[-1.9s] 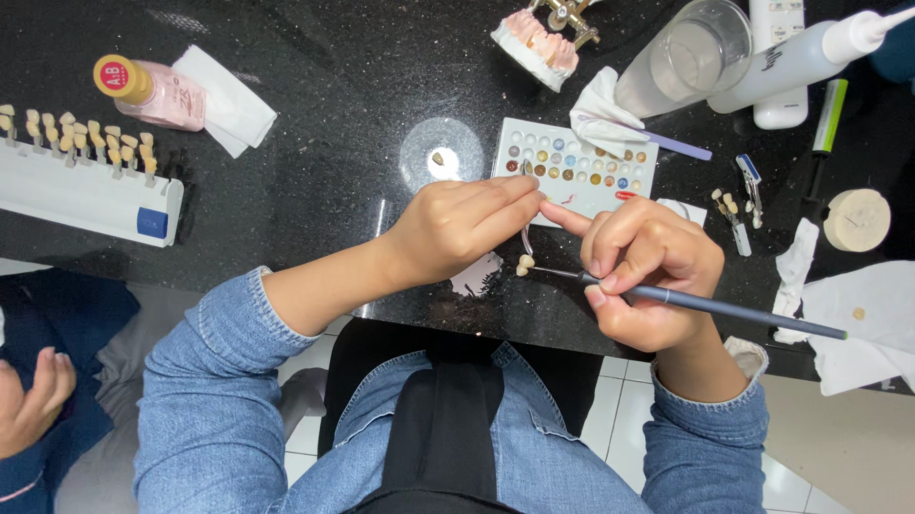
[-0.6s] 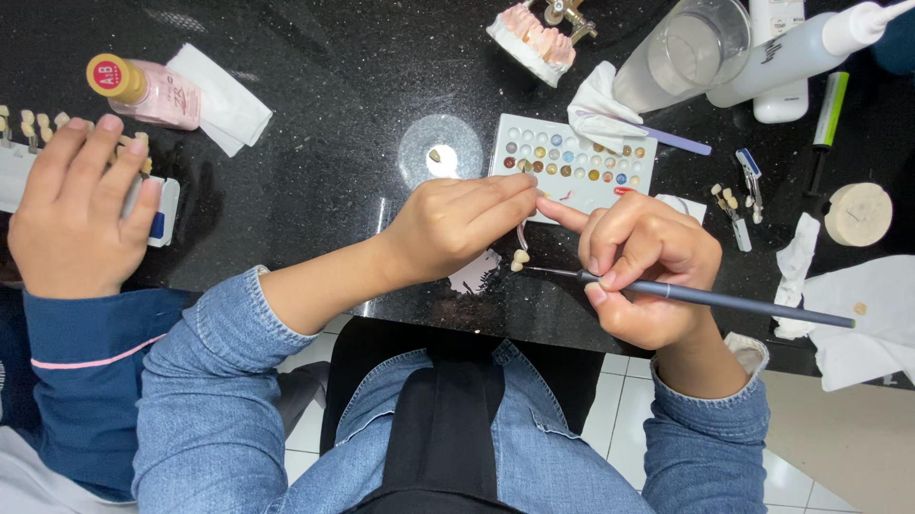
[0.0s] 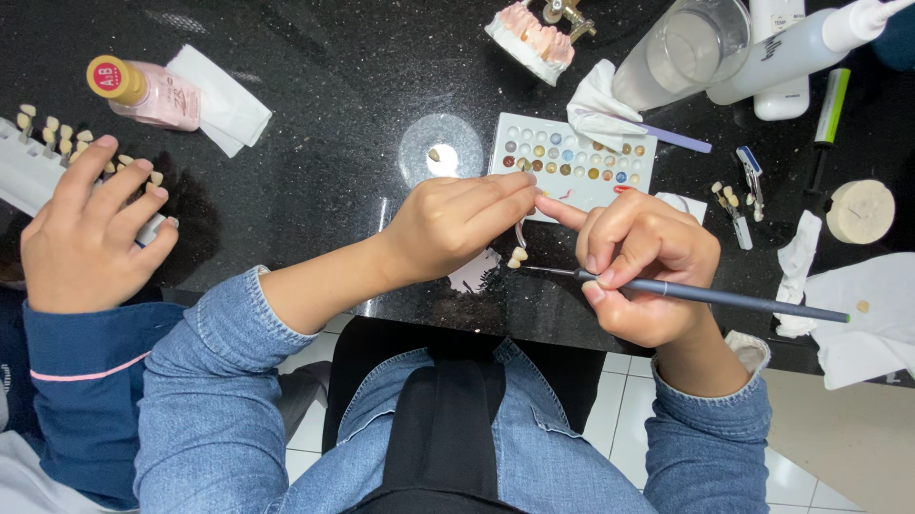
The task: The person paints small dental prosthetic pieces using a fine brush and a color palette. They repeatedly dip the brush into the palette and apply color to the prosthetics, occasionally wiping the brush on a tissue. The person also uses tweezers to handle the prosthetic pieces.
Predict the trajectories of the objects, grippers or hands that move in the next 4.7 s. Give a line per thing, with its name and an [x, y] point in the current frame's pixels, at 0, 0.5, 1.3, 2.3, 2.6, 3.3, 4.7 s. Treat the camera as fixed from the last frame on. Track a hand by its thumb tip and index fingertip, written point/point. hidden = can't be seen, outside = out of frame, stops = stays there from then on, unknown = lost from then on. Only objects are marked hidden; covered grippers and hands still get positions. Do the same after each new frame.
dark blue fine paintbrush: [689, 293] [709, 287] [821, 85] [753, 114] [757, 108] [736, 131] [747, 234]
metal locking tweezers: [520, 208] [518, 206] [533, 237] [533, 223] [536, 223] [530, 220] [525, 228]
two-tooth dental bridge: [518, 258] [510, 251] [499, 242] [488, 227] [490, 227] [484, 223] [513, 260]
left hand: [510, 214]/[529, 191] [511, 208]/[532, 190] [539, 255]/[550, 233] [539, 240]/[550, 220] [542, 240]/[551, 220] [538, 234]/[551, 215] [525, 229]/[540, 216]
right hand: [585, 283]/[616, 284] [609, 266]/[634, 265] [743, 64]/[768, 51] [666, 106]/[681, 99] [667, 104]/[685, 97] [653, 131]/[664, 116] [722, 220]/[705, 188]

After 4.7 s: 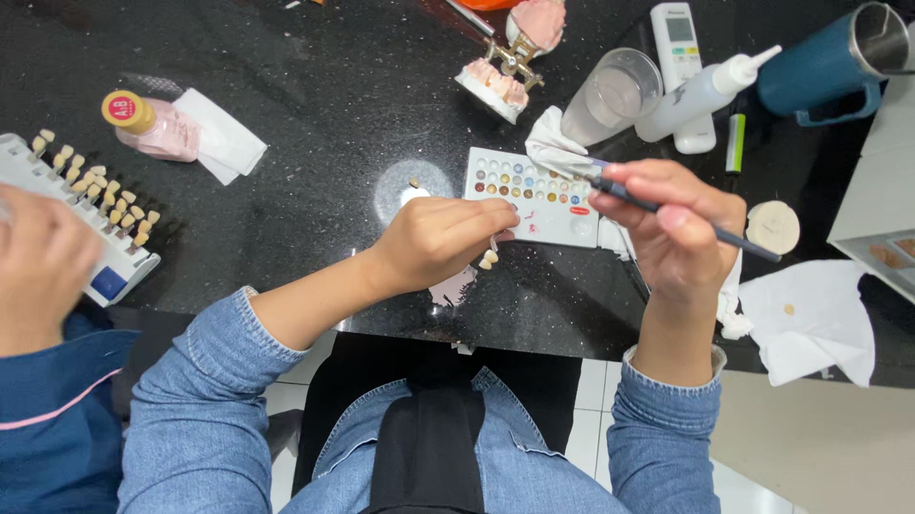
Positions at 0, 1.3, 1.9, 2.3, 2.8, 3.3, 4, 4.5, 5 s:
dark blue fine paintbrush: [672, 216] [622, 275] [626, 275] [625, 274] [629, 275] [631, 275] [630, 284] [626, 290] [782, 240]
metal locking tweezers: [497, 231] [495, 235] [494, 235] [495, 234] [496, 232] [496, 232] [495, 233] [495, 234] [463, 188]
two-tooth dental bridge: [489, 260] [484, 267] [482, 268] [483, 270] [481, 271] [480, 270] [482, 268] [485, 268] [432, 214]
left hand: [497, 234]/[509, 219] [490, 236]/[502, 222] [491, 235]/[502, 221] [489, 236]/[503, 220] [488, 235]/[505, 220] [488, 234]/[504, 220] [486, 234]/[504, 219] [489, 233]/[503, 217] [481, 193]/[480, 173]
right hand: [652, 208]/[636, 182] [546, 274]/[555, 272] [547, 273]/[556, 274] [551, 274]/[556, 273] [548, 278]/[558, 275] [547, 275]/[556, 273] [547, 281]/[559, 279] [549, 288]/[560, 285] [712, 207]/[683, 241]

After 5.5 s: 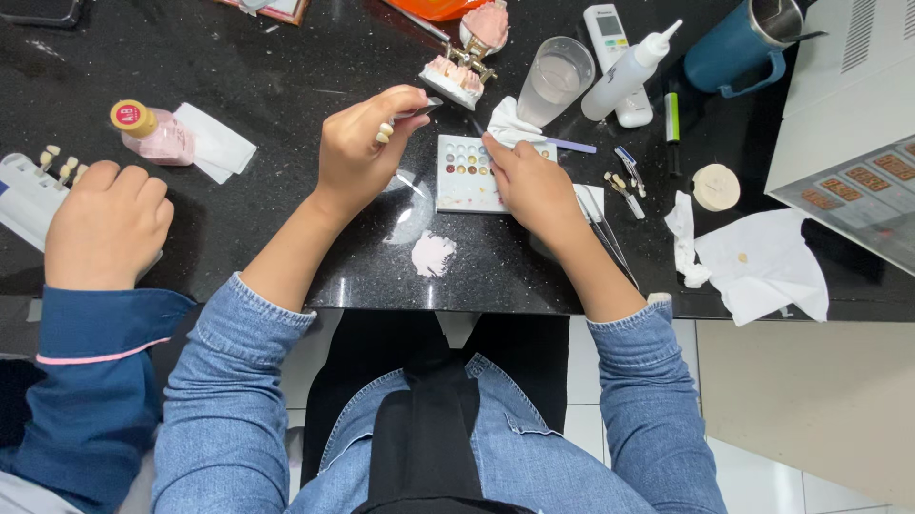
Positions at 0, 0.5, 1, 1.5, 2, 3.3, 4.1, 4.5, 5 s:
dark blue fine paintbrush: [483, 136] [495, 153] stops
metal locking tweezers: [412, 113] [400, 109] [395, 112] [399, 115] [403, 116] [332, 123] [304, 133] [310, 131] [313, 133]
two-tooth dental bridge: [385, 133] [356, 127] [346, 122] [349, 126] [355, 127] hidden hidden hidden hidden
single dental crown: [742, 257] [742, 257] [742, 257] hidden hidden [717, 250] [706, 253] stops
left hand: [425, 116]/[420, 99] [404, 109]/[403, 97] [399, 112]/[401, 104] [406, 114]/[404, 107] [409, 116]/[411, 107] [315, 148]/[322, 131] [283, 160]/[287, 147] [290, 156]/[294, 144] [295, 156]/[297, 142]
right hand: [494, 167]/[486, 137] [565, 202]/[562, 191] [729, 256]/[741, 238] [718, 243]/[730, 233] [713, 242]/[724, 233] [724, 251]/[723, 247] [707, 258]/[713, 251] stops

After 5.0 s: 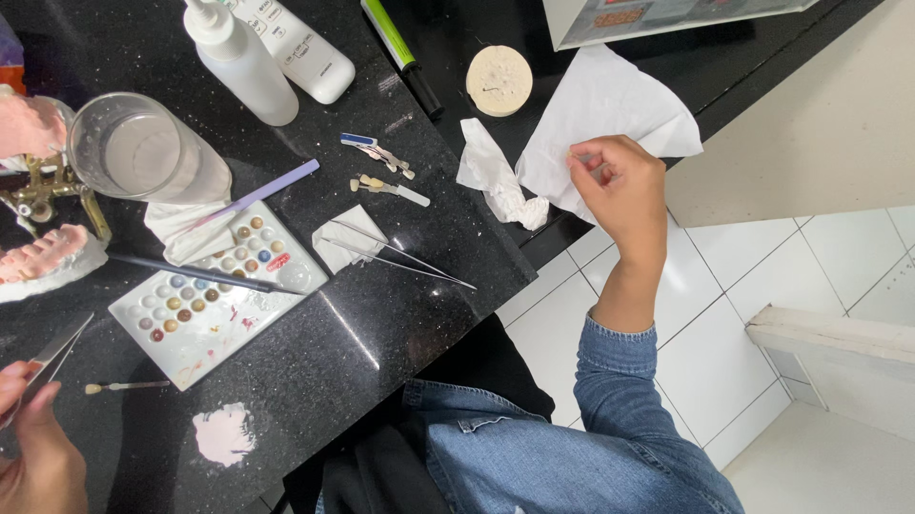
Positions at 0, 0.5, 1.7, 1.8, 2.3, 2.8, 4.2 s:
single dental crown: [570, 156] [573, 169] [577, 179] stops
left hand: [46, 407]/[31, 397] [46, 411]/[38, 396] [33, 418]/[32, 398] stops
right hand: [574, 160]/[576, 148] [579, 174]/[575, 156] [602, 189]/[606, 172] [616, 188]/[620, 177] [600, 194]/[583, 179] [602, 187]/[592, 174] [602, 189]/[589, 174]

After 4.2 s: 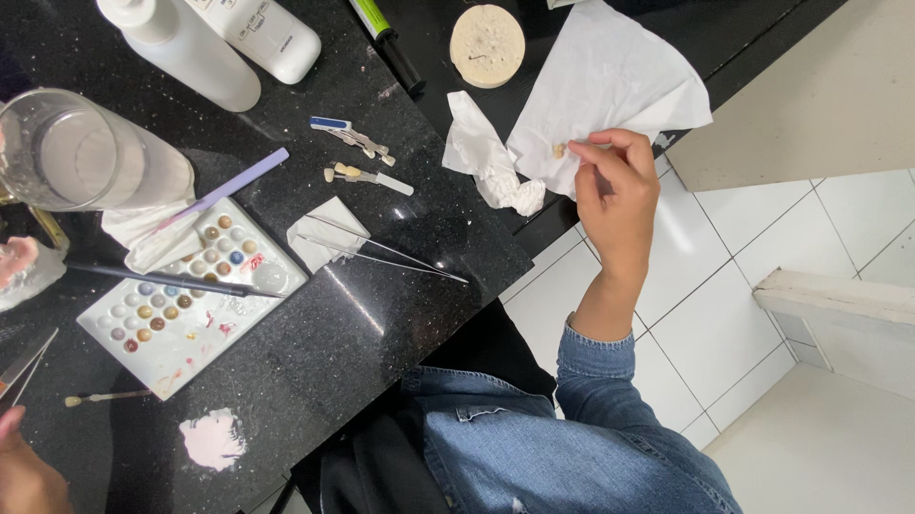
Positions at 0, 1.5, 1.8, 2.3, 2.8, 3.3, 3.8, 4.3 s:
metal locking tweezers: [21, 370] [21, 366] [21, 366] [20, 362] [23, 362] [12, 379] [27, 403] [21, 413]
single dental crown: [559, 150] [558, 143] [561, 142] [551, 129] stops
left hand: [18, 433]/[15, 412] [17, 423]/[15, 404] [15, 425]/[14, 406] [18, 427]/[16, 408] [20, 420]/[20, 399] [25, 418]/[2, 408] [36, 401]/[12, 405] [38, 390]/[6, 405]
right hand: [586, 162]/[571, 146] [565, 146]/[565, 136] [568, 142]/[569, 131] [625, 134]/[633, 115] [662, 153]/[664, 152] [655, 172]/[653, 175] [613, 199]/[615, 203] [580, 222]/[592, 199]

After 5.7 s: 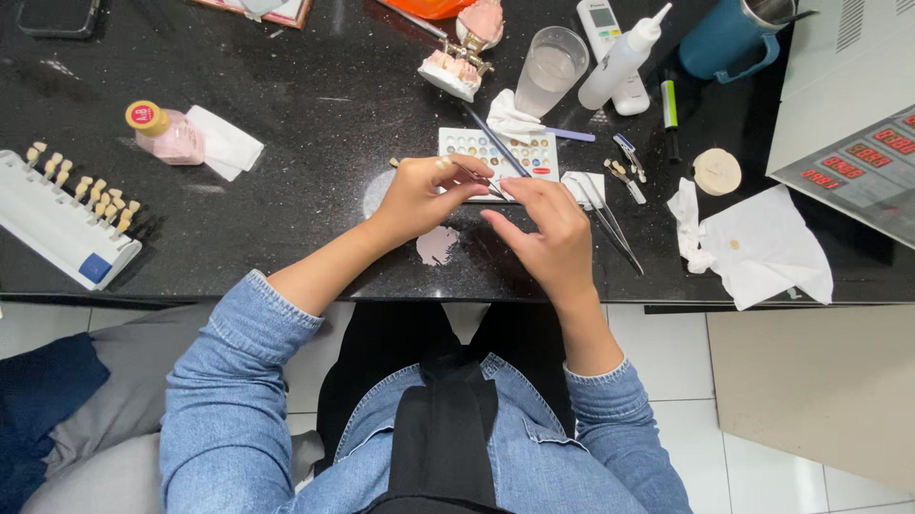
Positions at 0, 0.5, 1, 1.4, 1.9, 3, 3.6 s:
metal locking tweezers: [482, 178] [476, 157] [492, 156] [489, 152] [487, 151] [520, 200] [520, 200]
two-tooth dental bridge: [443, 163] [451, 124] hidden hidden hidden hidden hidden
left hand: [481, 187]/[486, 173] [480, 176]/[487, 148] [402, 102]/[409, 86] [404, 101]/[416, 94] [411, 105]/[423, 98] [431, 108]/[441, 100] [472, 190]/[483, 182]
right hand: [494, 212]/[510, 183] [487, 185]/[494, 168] [497, 185]/[505, 176] [495, 178]/[505, 167] [497, 174]/[504, 166] [639, 209]/[641, 189] [689, 244]/[680, 233]

